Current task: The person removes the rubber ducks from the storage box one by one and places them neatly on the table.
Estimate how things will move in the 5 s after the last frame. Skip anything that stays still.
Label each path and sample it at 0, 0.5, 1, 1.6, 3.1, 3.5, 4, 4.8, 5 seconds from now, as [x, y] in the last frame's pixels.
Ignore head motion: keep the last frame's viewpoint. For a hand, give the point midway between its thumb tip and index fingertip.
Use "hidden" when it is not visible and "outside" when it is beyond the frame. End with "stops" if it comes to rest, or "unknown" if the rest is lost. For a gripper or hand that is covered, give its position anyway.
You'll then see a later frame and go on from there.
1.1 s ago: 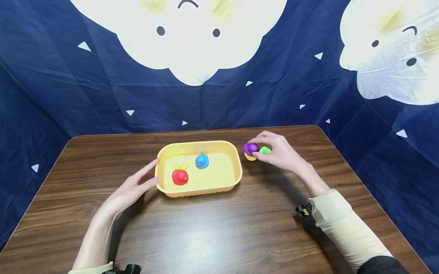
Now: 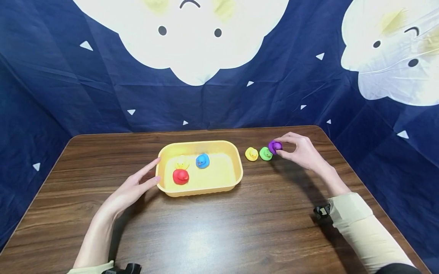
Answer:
right hand: [270, 147] [276, 148] [278, 150] [277, 152] [277, 151] [280, 144] [273, 135] [255, 133] [248, 133]

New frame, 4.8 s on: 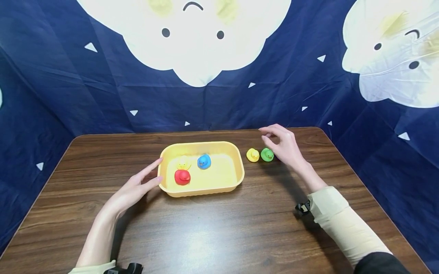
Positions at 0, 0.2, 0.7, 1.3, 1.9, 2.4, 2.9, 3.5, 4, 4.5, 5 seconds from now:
right hand: [256, 134] [249, 134] [236, 136] [224, 138] [212, 141] [205, 145] [200, 148] [199, 152] [197, 157] [195, 160] [195, 164]

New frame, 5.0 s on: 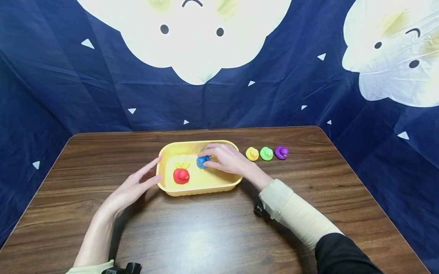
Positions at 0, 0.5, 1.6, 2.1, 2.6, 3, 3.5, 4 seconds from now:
blue rubber duck: [203, 161] [204, 162] [204, 158] [208, 154] [217, 153] [227, 150] [240, 148] [252, 156]
right hand: [194, 163] [195, 165] [196, 158] [201, 155] [210, 154] [220, 151] [234, 151] [247, 158]

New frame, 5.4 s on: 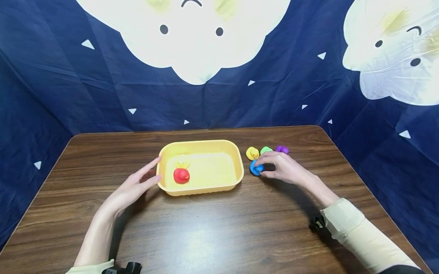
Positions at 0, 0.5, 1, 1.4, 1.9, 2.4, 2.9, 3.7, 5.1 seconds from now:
right hand: [252, 172] [252, 171] [252, 171] [251, 170] [255, 157] [250, 149] [235, 144] [209, 146] [173, 160]

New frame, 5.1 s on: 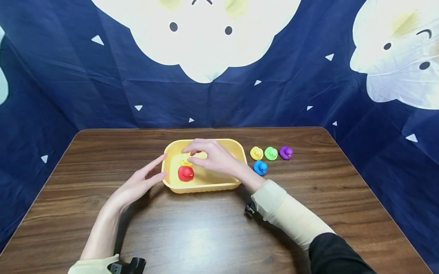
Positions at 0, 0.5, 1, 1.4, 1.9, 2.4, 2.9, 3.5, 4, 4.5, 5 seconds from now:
red rubber duck: [186, 174] [186, 174] [186, 174] [186, 173] [186, 173] [187, 172] [189, 173] [196, 168] [204, 164] [216, 158] [231, 156]
right hand: [179, 158] [178, 166] [178, 172] [178, 174] [179, 175] [180, 175] [181, 174] [189, 170] [198, 166] [211, 160] [227, 157]

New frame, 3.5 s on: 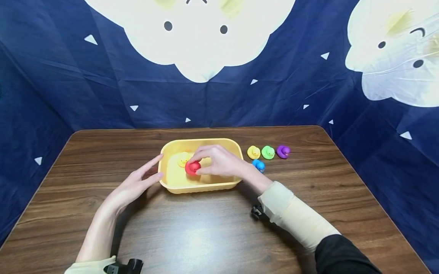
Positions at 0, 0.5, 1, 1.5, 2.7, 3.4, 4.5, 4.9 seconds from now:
red rubber duck: [193, 168] [201, 164] [213, 158] [228, 155] [262, 152] [272, 153] [274, 161] [274, 163]
right hand: [186, 170] [194, 166] [207, 160] [223, 157] [258, 152] [269, 152] [271, 161] [270, 163]

